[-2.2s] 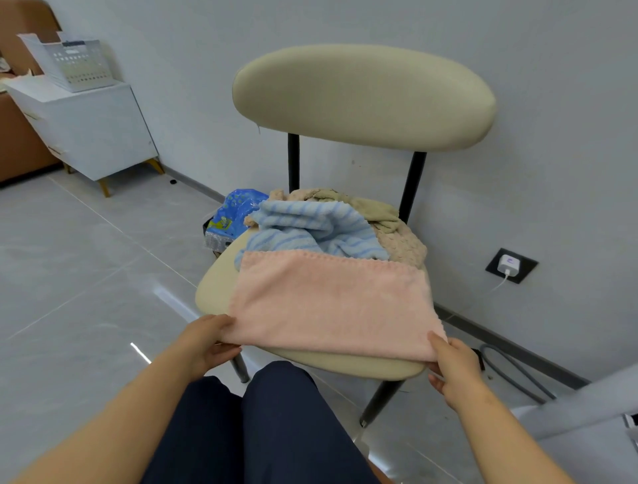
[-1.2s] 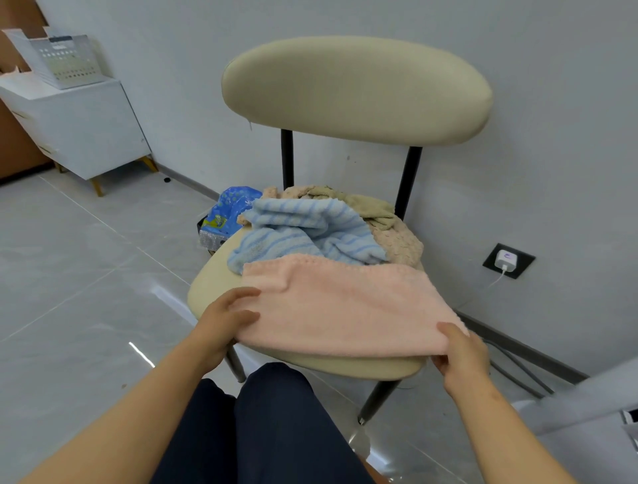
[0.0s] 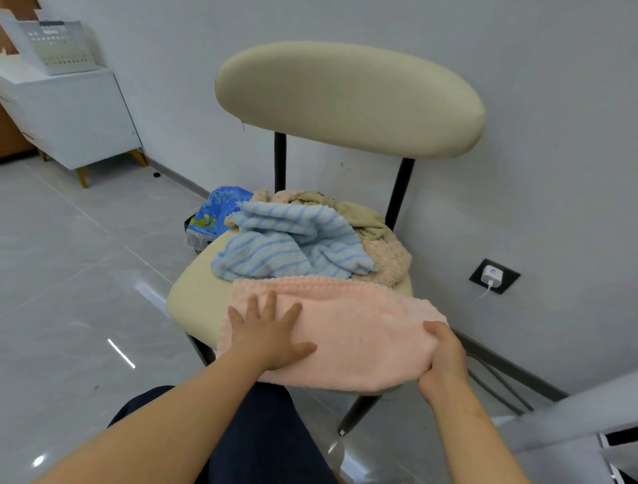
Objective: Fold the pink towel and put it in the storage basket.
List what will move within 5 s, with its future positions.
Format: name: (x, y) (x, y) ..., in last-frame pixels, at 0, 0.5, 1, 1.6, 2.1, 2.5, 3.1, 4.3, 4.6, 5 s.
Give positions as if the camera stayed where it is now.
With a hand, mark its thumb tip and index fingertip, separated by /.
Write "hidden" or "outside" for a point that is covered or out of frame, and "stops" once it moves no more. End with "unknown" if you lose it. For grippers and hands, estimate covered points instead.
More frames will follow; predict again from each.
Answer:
pink towel: (334, 333) (287, 332) (313, 331) (339, 335) (344, 330) (363, 326) (361, 286) (338, 322) (318, 317) (318, 322)
left hand: (312, 340)/(296, 299) (237, 278)/(267, 297) (277, 316)/(293, 293) (303, 327)/(307, 300) (309, 319)/(303, 292) (370, 328)/(355, 297) (339, 259)/(328, 280) (325, 292)/(331, 297) (300, 274)/(315, 288) (306, 299)/(281, 280)
right hand: (417, 324)/(414, 314) (308, 286)/(295, 297) (345, 318)/(346, 320) (372, 319)/(385, 319) (381, 315)/(387, 320) (397, 313)/(399, 317) (377, 240)/(376, 236) (353, 303)/(360, 274) (305, 329)/(311, 287) (322, 331)/(322, 323)

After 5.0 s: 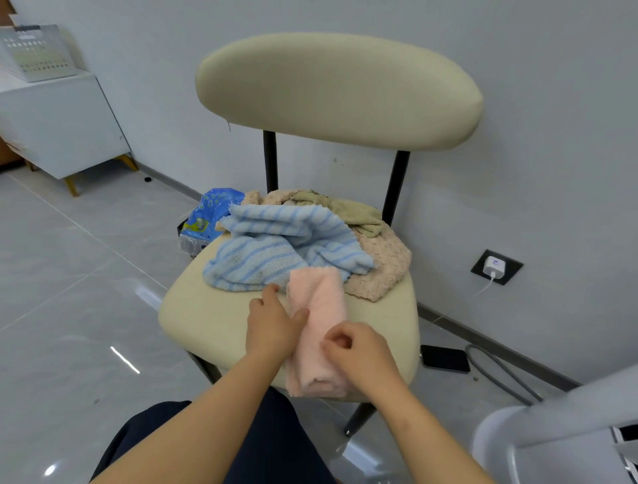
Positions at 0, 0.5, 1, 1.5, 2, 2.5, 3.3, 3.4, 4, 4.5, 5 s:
pink towel: (317, 329) (317, 327) (220, 198) outside outside outside outside outside (10, 11) (27, 45) (30, 48)
left hand: (304, 305)/(276, 286) (303, 291)/(303, 309) (207, 194)/(213, 183) outside/(103, 1) outside outside outside outside outside/(3, 11) (4, 41)/(22, 48) (8, 46)/(17, 52)
right hand: (322, 339)/(321, 331) (311, 319)/(302, 317) (237, 193)/(256, 168) (110, 28)/(133, 1) outside outside outside outside (32, 15)/(27, 11) (48, 38)/(53, 49) (51, 40)/(52, 48)

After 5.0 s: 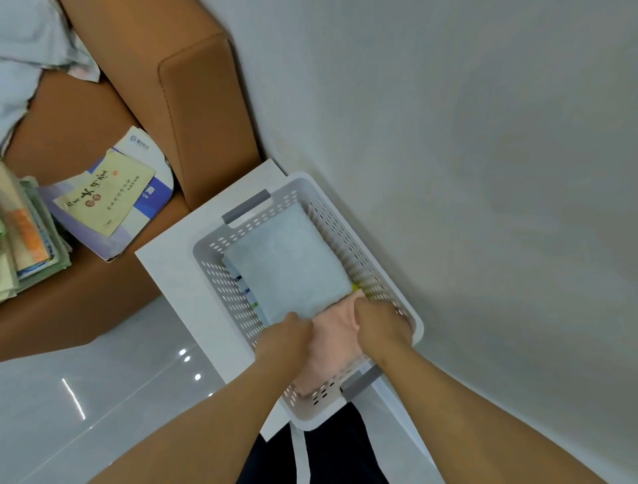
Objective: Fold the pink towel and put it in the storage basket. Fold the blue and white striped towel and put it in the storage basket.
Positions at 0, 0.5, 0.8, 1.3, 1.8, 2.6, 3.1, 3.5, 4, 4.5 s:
left hand: (289, 339)/(298, 332) (312, 355)/(310, 340) (314, 355)/(308, 335) (310, 351)/(318, 347) outside unknown
right hand: (375, 320)/(362, 311) (353, 323)/(344, 309) (345, 330)/(344, 304) (369, 365)/(366, 358) outside unknown

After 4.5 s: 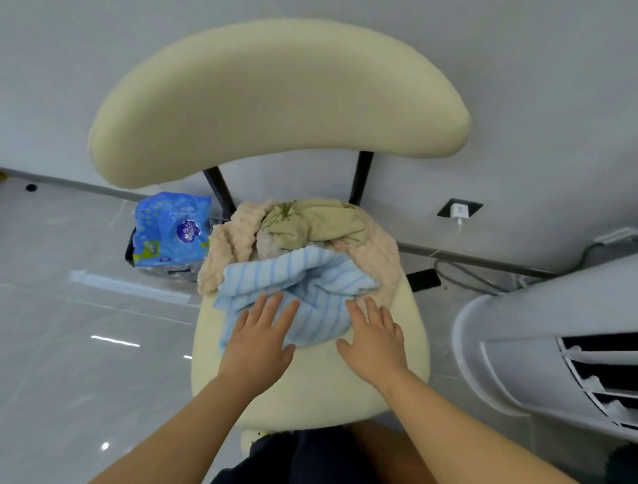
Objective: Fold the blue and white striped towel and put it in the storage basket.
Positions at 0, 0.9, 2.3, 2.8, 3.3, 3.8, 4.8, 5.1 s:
blue and white striped towel: (297, 294) (297, 324) (333, 326) (339, 327) (347, 375) (345, 381) (336, 368) (334, 367)
left hand: (285, 359)/(290, 305) (329, 382)/(323, 344) (265, 317)/(269, 332) (304, 352)/(297, 349) (326, 391)/(321, 408) (310, 375)/(304, 381) (296, 324)/(293, 335) (285, 327)/(280, 321)
right hand: (339, 333)/(348, 293) (363, 393)/(350, 338) (410, 286)/(433, 308) (366, 333)/(363, 333) (369, 341)/(373, 344) (357, 345)/(360, 348) (364, 327)/(364, 320) (366, 318)/(371, 322)

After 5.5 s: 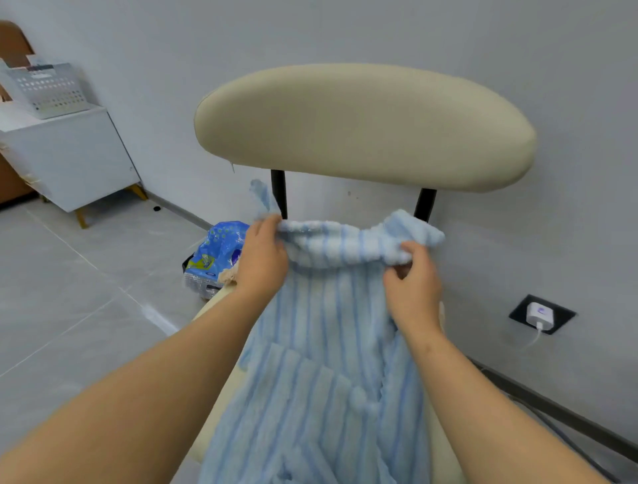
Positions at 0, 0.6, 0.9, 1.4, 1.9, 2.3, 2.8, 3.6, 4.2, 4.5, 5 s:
blue and white striped towel: (327, 359) (330, 374) (322, 411) (319, 405) (327, 389) (326, 338) (331, 317) (325, 389) (324, 410) (329, 422) (323, 429)
left hand: (275, 240)/(277, 211) (303, 359)/(304, 335) (292, 421)/(289, 385) (314, 406)/(301, 384) (291, 326)/(292, 322) (271, 252)/(268, 243) (262, 220)/(265, 231) (300, 352)/(304, 346) (217, 379)/(235, 367) (265, 395)/(271, 382) outside
right hand: (390, 267)/(395, 244) (355, 371)/(354, 344) (352, 432)/(350, 396) (368, 408)/(362, 387) (385, 333)/(385, 312) (390, 239)/(403, 240) (398, 216)/(400, 220) (366, 365)/(360, 356) (445, 411)/(430, 386) (414, 425)/(403, 406) outside

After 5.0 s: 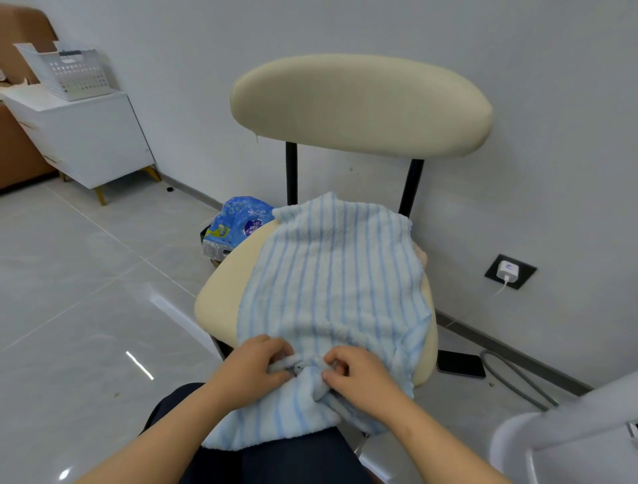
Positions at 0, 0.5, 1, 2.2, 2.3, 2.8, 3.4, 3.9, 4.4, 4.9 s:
blue and white striped towel: (331, 319) (344, 292) (343, 287) (335, 286) (333, 288) (329, 275) (327, 319) (325, 322) (324, 321) (328, 312)
left hand: (294, 369)/(295, 358) (324, 350)/(314, 318) (277, 274)/(275, 267) (296, 316)/(283, 302) (302, 326)/(287, 313) (274, 282)/(272, 270) (274, 307)/(271, 308) (267, 267)/(264, 279) (271, 261)/(267, 270) (257, 242)/(263, 235)
right hand: (321, 370)/(316, 362) (363, 314)/(368, 309) (382, 280)/(384, 274) (373, 325)/(372, 303) (370, 335)/(370, 304) (379, 293)/(369, 276) (387, 319)/(384, 317) (390, 296)/(397, 297) (389, 277)/(385, 276) (406, 241)/(403, 246)

